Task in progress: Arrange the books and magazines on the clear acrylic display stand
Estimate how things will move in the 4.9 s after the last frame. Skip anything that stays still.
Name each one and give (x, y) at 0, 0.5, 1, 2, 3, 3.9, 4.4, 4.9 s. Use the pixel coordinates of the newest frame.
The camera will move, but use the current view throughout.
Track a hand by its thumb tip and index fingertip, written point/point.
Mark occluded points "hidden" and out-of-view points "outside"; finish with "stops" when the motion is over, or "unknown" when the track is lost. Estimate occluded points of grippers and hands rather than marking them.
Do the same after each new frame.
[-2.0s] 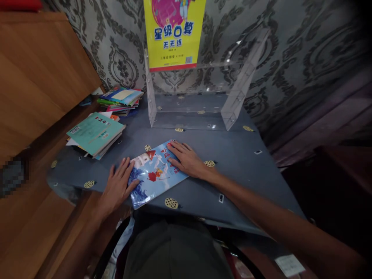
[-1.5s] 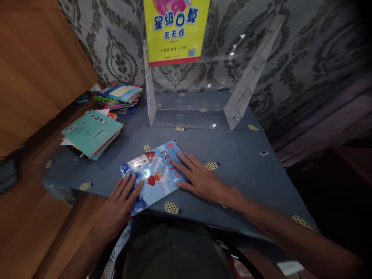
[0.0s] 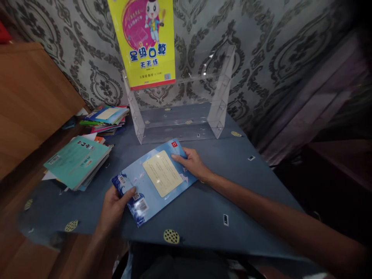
blue fairy tale book: (155, 180) (164, 182) (166, 181) (160, 150) (140, 12) (162, 131) outside (141, 21)
left hand: (135, 186)/(132, 183) (155, 213)/(172, 197) (146, 167)/(145, 162) (131, 138)/(143, 144) (113, 29)/(112, 39) (141, 123)/(146, 122) outside (114, 12)/(117, 13)
right hand: (171, 155)/(173, 159) (182, 141)/(159, 158) (175, 159)/(170, 158) (170, 158)/(166, 148) (159, 24)/(159, 12) (176, 117)/(172, 119) outside outside

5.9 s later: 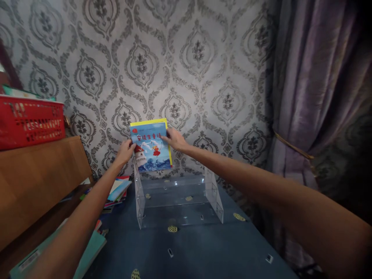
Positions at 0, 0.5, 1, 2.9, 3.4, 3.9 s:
right hand: (162, 137)/(164, 136) (163, 139)/(168, 134) (161, 140)/(167, 143) (163, 144)/(168, 150) (164, 147)/(167, 153) (166, 148)/(167, 153)

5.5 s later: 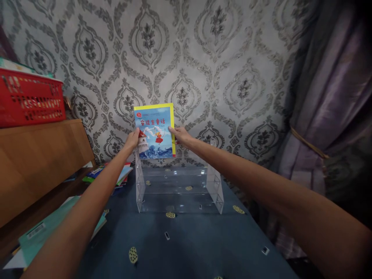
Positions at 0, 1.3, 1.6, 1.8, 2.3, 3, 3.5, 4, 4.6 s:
teal and white Journey to the West book: (49, 229) (49, 229) (49, 229) (49, 229) (49, 229) (64, 235) (57, 245) (59, 256) (65, 265)
yellow math workbook: (156, 106) (157, 107) (175, 129) stops
left hand: (140, 125)/(142, 135) (136, 119)/(142, 129) (133, 121)/(140, 131) (132, 122)/(139, 133) (122, 140)/(127, 146) (65, 228)/(62, 218) (68, 233)/(69, 220) outside/(62, 256) outside/(67, 263)
right hand: (167, 127)/(169, 135) (170, 122)/(168, 127) (169, 122)/(169, 128) (170, 124)/(170, 130) (174, 135)/(171, 134) (117, 241)/(109, 230) (97, 242)/(88, 233) (101, 252)/(88, 243) (111, 257)/(98, 250)

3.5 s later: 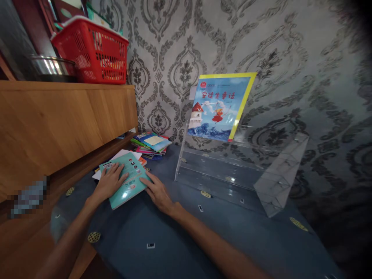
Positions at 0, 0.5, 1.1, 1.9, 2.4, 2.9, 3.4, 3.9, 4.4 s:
teal and white Journey to the West book: (125, 178) (128, 185) (132, 193) (181, 242) (185, 252) (198, 232) (194, 243) (195, 246) (192, 245)
left hand: (126, 174)/(125, 165) (117, 218)/(124, 186) (115, 212)/(129, 192) outside/(198, 256) (161, 226)/(163, 205) unknown
right hand: (146, 188)/(140, 179) (150, 195)/(142, 186) (157, 202)/(149, 193) (209, 268)/(194, 252) outside/(206, 263) (231, 237)/(222, 231) (222, 226)/(221, 215) (182, 253)/(185, 224) outside/(221, 249)

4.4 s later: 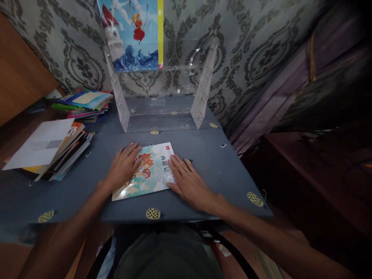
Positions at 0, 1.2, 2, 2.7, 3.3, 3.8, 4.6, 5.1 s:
teal and white Journey to the West book: (145, 170) (148, 171) (153, 174) (152, 174) (151, 175) (153, 174) (156, 165) (153, 162)
left hand: (142, 158)/(142, 149) (137, 158)/(132, 158) (142, 156)/(145, 146) (142, 156)/(144, 147) (134, 157)/(130, 142) (137, 177)/(141, 164) (134, 175)/(138, 154) (126, 162)/(130, 153)
right hand: (166, 183)/(165, 161) (176, 158)/(171, 148) (158, 158)/(162, 143) (161, 193)/(168, 166) (164, 199)/(166, 171) (168, 195)/(167, 171) (170, 138)/(171, 132) (171, 150)/(163, 148)

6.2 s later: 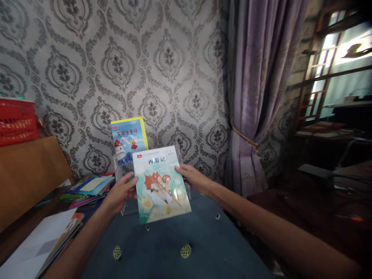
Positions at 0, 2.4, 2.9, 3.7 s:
teal and white Journey to the West book: (161, 184) (161, 136) stops
left hand: (143, 178)/(141, 177) (146, 135)/(146, 133) stops
right hand: (170, 168)/(171, 173) (170, 128)/(173, 130) (169, 129)/(172, 131) (172, 132)/(171, 134)

